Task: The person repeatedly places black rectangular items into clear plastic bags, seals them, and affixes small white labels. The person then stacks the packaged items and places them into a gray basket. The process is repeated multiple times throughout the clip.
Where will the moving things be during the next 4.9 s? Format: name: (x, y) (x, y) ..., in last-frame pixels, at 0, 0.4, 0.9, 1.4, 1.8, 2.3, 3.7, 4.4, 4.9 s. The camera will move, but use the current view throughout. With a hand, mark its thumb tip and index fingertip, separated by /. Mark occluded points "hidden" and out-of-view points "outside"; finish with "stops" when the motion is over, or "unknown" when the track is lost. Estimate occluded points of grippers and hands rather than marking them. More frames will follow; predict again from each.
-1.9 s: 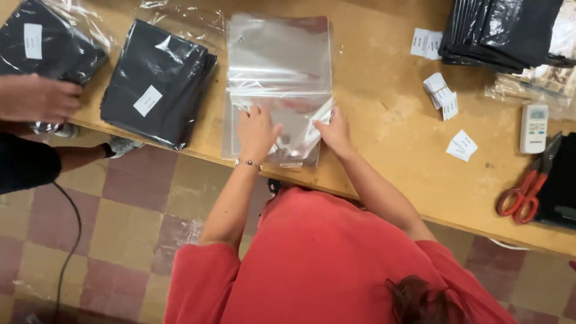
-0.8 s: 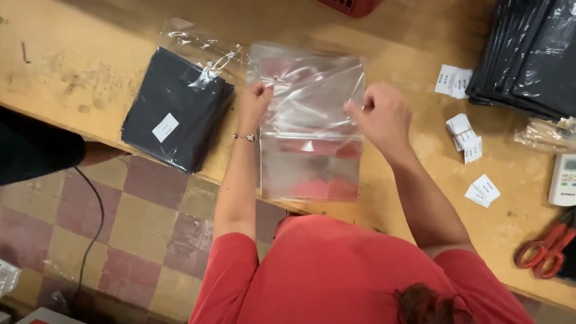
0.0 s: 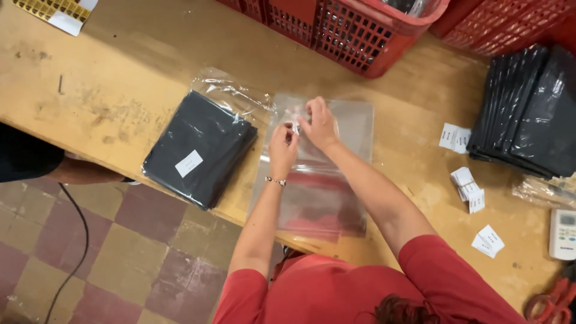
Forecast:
stack of black rectangular sheets: hidden hidden hidden hidden hidden outside (417, 237) (424, 235) (424, 235)
bundle of black plastic sheets: hidden hidden hidden hidden hidden hidden (531, 149) (553, 128) (567, 128)
left hand: (295, 134)/(293, 136) (299, 141)/(297, 129) (285, 118)/(292, 107) (301, 118)/(295, 113) (291, 126)/(286, 114) (495, 139)/(495, 130) (381, 247)/(370, 240) (520, 118)/(501, 120) (550, 125)/(527, 128)
right hand: (297, 119)/(307, 108) (280, 123)/(295, 105) (296, 115)/(296, 111) (310, 112)/(311, 108) (376, 125)/(383, 115) (512, 146)/(530, 143) (437, 238)/(447, 237) (528, 147)/(531, 138) (565, 165)/(563, 166)

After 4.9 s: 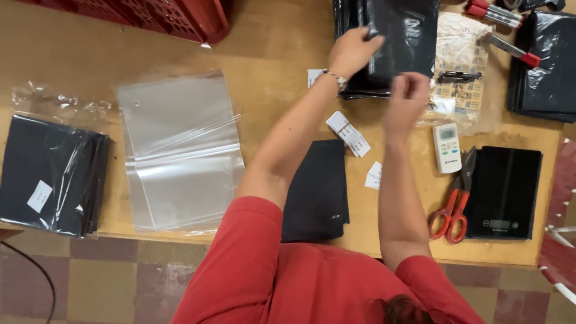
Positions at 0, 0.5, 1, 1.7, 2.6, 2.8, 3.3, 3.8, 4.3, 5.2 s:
stack of black rectangular sheets: (315, 191) (315, 191) (311, 181) (303, 193) (312, 193) (312, 193) (310, 189) (310, 188) (294, 207) (291, 209)
bundle of black plastic sheets: (402, 38) (394, 148) (321, 171) (307, 191) (312, 193) (312, 193) hidden hidden hidden hidden
bundle of black plastic sheets: hidden hidden (369, 72) (369, 72) (392, 47) (393, 71) (313, 188) (311, 189) hidden hidden
single clear plastic bag: hidden hidden hidden hidden hidden hidden hidden hidden (191, 184) (173, 197)
left hand: (383, 39)/(367, 49) (393, 197)/(362, 187) (288, 215)/(279, 212) (291, 205)/(279, 198) (359, 39)/(350, 31) (397, 89)/(393, 77) (290, 199)/(277, 197) (281, 189)/(271, 187) (216, 197)/(212, 182) (181, 190)/(181, 190)
right hand: (405, 79)/(403, 81) (385, 150)/(384, 132) (350, 163)/(357, 160) (351, 147)/(361, 142) (348, 90)/(356, 93) (403, 103)/(410, 90) (340, 192)/(348, 182) (318, 189)/(334, 186) (313, 207)/(338, 192) (192, 179)/(200, 176)

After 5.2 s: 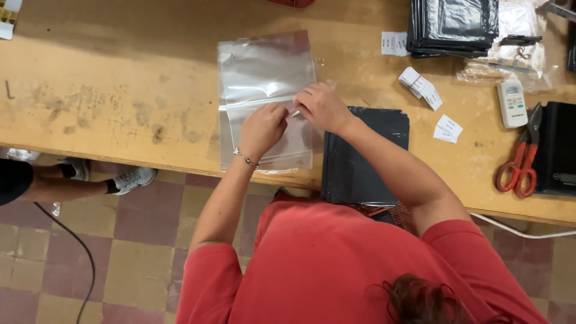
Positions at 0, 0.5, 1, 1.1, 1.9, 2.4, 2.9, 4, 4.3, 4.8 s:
single clear plastic bag: (275, 126) (288, 122) (345, 95) (354, 94) (361, 110) (351, 77) (374, 79) (352, 91) (358, 86) (364, 80)
left hand: (282, 120)/(282, 119) (310, 109)/(311, 107) (344, 95)/(339, 94) (353, 95)/(342, 93) (354, 104)/(349, 98) (345, 93)/(341, 95) (334, 76)/(322, 86) (328, 106)/(326, 110) (331, 107)/(330, 111) (341, 109)/(332, 109)
right hand: (294, 109)/(300, 108) (318, 105)/(329, 101) (352, 96)/(359, 93) (360, 94)/(369, 91) (363, 98)/(374, 94) (386, 80)/(392, 84) (419, 76)/(431, 86) (381, 120)/(380, 117) (407, 128)/(408, 131) (398, 126)/(413, 125)

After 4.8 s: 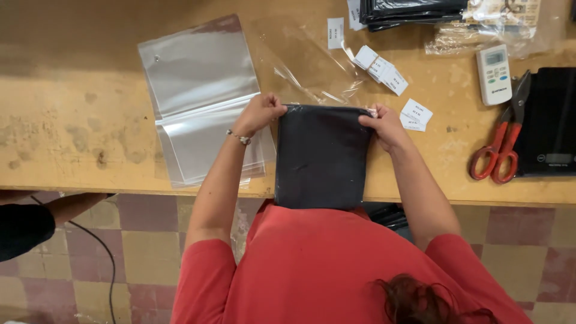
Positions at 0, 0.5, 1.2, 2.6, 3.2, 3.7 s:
stack of black rectangular sheets: (322, 157) (320, 156) (320, 159) (320, 153) (322, 176) (312, 150)
single clear plastic bag: (311, 72) (310, 68) (310, 72) (322, 125) (336, 143) (316, 106)
left hand: (286, 111)/(277, 112) (278, 111)/(282, 103) (285, 114)/(278, 111) (274, 148)/(273, 147) (228, 125)/(216, 124) (188, 135)/(195, 146)
right hand: (356, 120)/(373, 117) (359, 111)/(371, 112) (356, 108)/(365, 115) (369, 157)/(368, 155) (407, 116)/(408, 130) unknown

